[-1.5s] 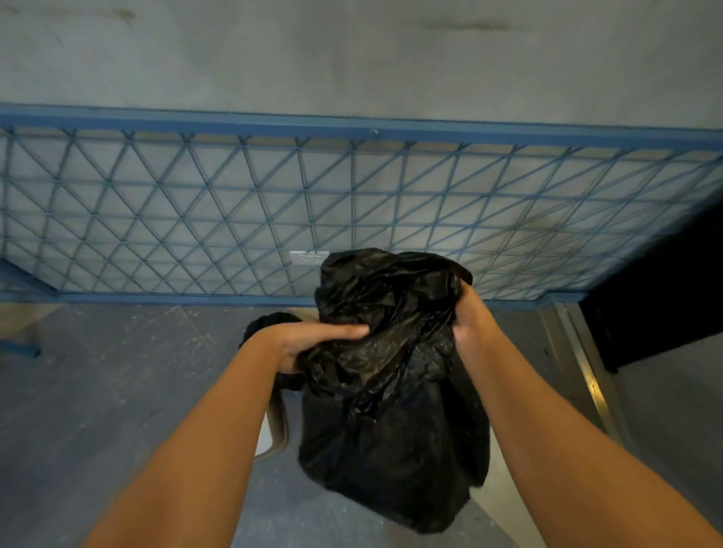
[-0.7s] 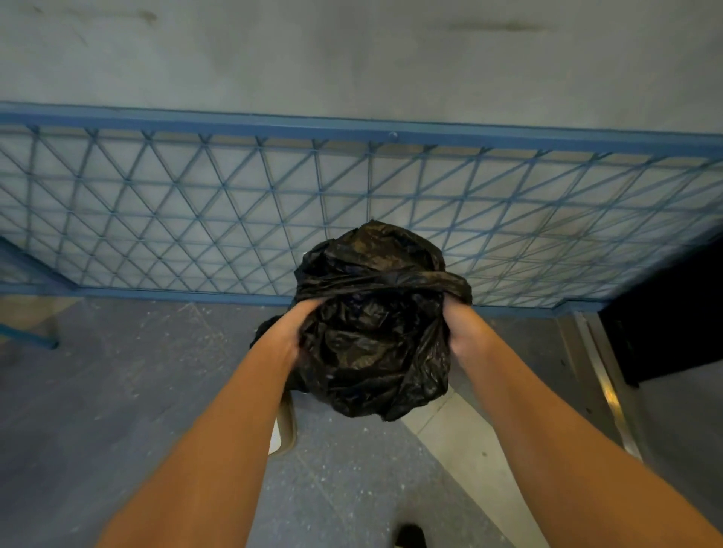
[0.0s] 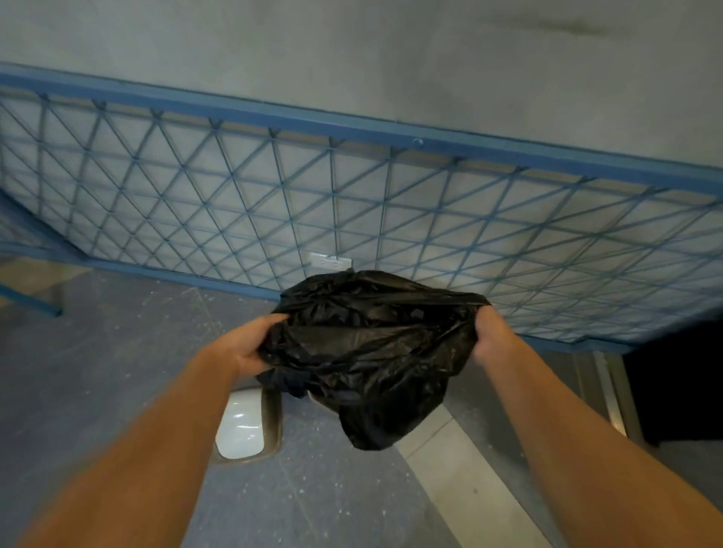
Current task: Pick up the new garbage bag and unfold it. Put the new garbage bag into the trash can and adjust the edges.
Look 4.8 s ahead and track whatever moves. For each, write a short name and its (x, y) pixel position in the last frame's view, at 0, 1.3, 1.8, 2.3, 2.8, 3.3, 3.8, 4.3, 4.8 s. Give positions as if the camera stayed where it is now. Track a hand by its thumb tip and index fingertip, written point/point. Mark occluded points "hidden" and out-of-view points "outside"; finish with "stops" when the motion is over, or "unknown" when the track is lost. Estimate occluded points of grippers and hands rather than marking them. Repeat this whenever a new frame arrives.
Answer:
new black garbage bag: (373, 345) (354, 364) (354, 368) (354, 371) (365, 364) (360, 378) (359, 363) (362, 368) (373, 377)
left hand: (298, 321)/(318, 331) (336, 339)/(342, 348) unknown
right hand: (455, 301)/(437, 305) (377, 336)/(371, 342) unknown

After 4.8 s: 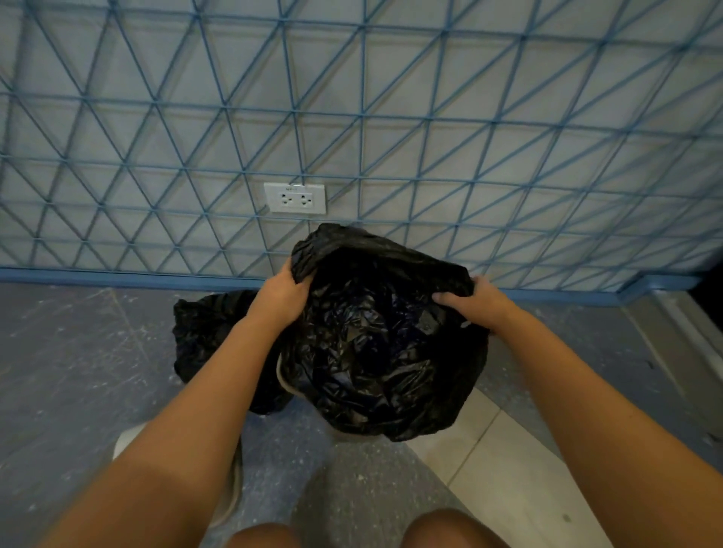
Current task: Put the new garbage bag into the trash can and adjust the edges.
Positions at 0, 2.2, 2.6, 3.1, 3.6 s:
new black garbage bag: (382, 333) (360, 359) (358, 353) (353, 349) (360, 348)
left hand: (313, 265)/(302, 253) (286, 260)/(264, 256) (390, 336)/(379, 331) (411, 348)/(399, 346) (392, 377)/(377, 371)
right hand: (429, 293)/(456, 287) (340, 374)/(328, 359) (409, 314)/(392, 296) (439, 342)/(409, 299) (448, 331)/(432, 299)

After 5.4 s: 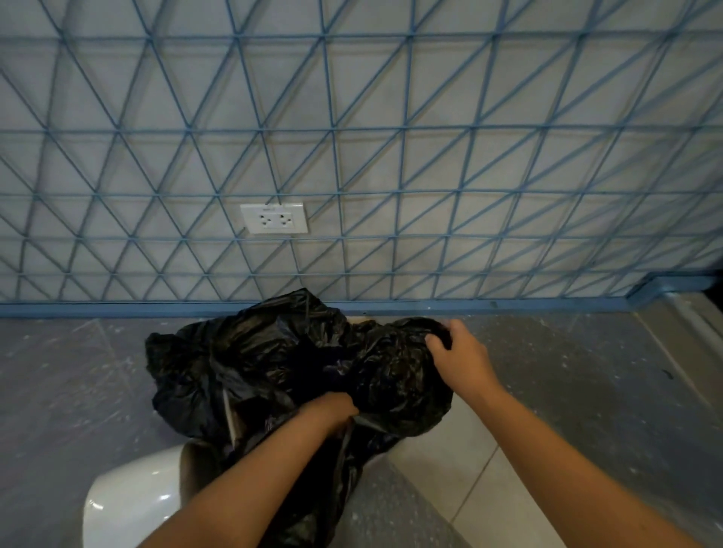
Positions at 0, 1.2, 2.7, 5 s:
new black garbage bag: hidden (348, 386) (340, 387) (315, 373)

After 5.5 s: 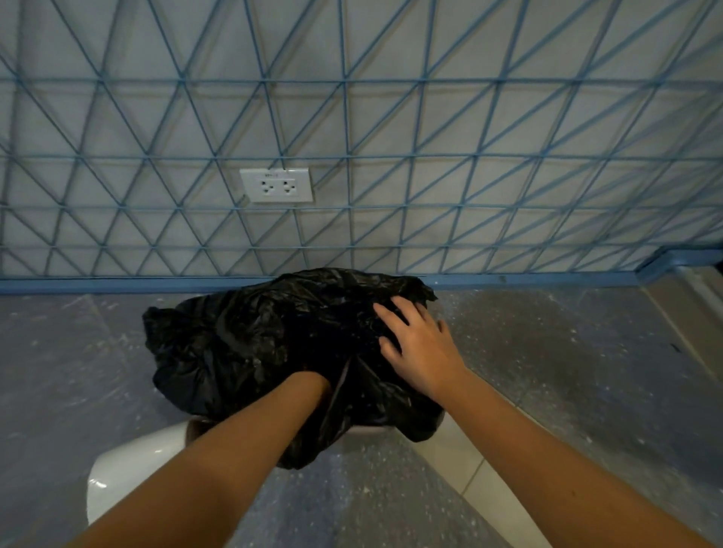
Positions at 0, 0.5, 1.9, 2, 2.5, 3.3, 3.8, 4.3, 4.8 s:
new black garbage bag: (328, 353) (337, 348) (331, 360) (329, 361) (324, 358) (338, 392) (347, 381) (341, 398) (341, 385)
right hand: (380, 334)/(375, 299) (378, 336)/(373, 299) (368, 404)/(430, 344) (377, 388)/(430, 360) (409, 411)/(409, 394) (441, 355)/(447, 330) (413, 287)/(398, 280) (433, 294)/(437, 294) (237, 439)/(252, 403)

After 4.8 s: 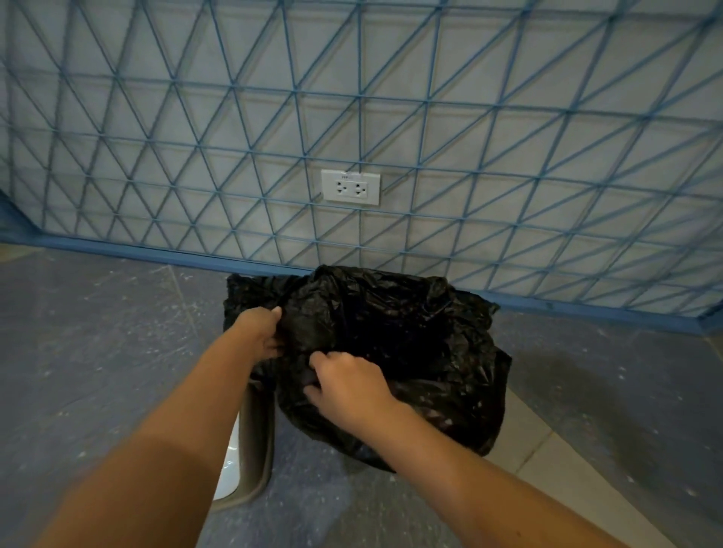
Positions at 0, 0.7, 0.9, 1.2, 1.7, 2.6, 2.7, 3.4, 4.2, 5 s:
new black garbage bag: (390, 362) (383, 355) (384, 356) (381, 367) (378, 369) (389, 371) (393, 374) (397, 382) (392, 367) (403, 367)
left hand: (282, 314)/(281, 326) (266, 303)/(264, 316) (259, 279)/(279, 304) (285, 313)/(292, 331) (285, 351)/(289, 356) (331, 315)/(307, 285) (355, 294)/(346, 260) (373, 278)/(382, 271) (353, 314)/(351, 301) (297, 407)/(295, 401)
right hand: (302, 383)/(315, 359) (339, 383)/(325, 371) (328, 393)/(328, 378) (336, 295)/(338, 303) (319, 269)/(324, 269) (444, 295)/(434, 270) (470, 291)/(465, 269) (483, 313)/(489, 315) (483, 390)/(474, 405) (496, 444)/(487, 431)

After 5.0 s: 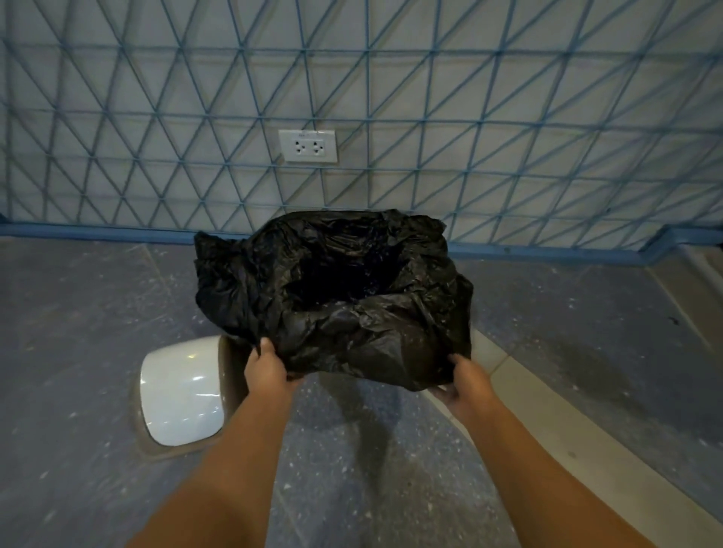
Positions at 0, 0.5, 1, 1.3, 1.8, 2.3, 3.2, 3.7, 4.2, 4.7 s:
new black garbage bag: (361, 299) (357, 303) (356, 302) (356, 306) (360, 313) (362, 317) (361, 320) (360, 321) (359, 329) (362, 322)
left hand: (266, 338)/(266, 338) (236, 330)/(232, 340) (294, 295)/(286, 277) (293, 267)/(271, 258) (304, 241)/(302, 208) (322, 226)/(320, 199) (355, 266)/(369, 245) (330, 226)/(333, 212) (286, 246)/(296, 268) (237, 290)/(234, 310)
right hand: (447, 356)/(442, 350) (446, 360)/(458, 363) (431, 313)/(426, 316) (443, 299)/(454, 294) (437, 259)/(440, 268) (429, 222)/(442, 222) (380, 229)/(389, 210) (392, 220)/(391, 217) (419, 241)/(413, 270) (451, 293)/(452, 304)

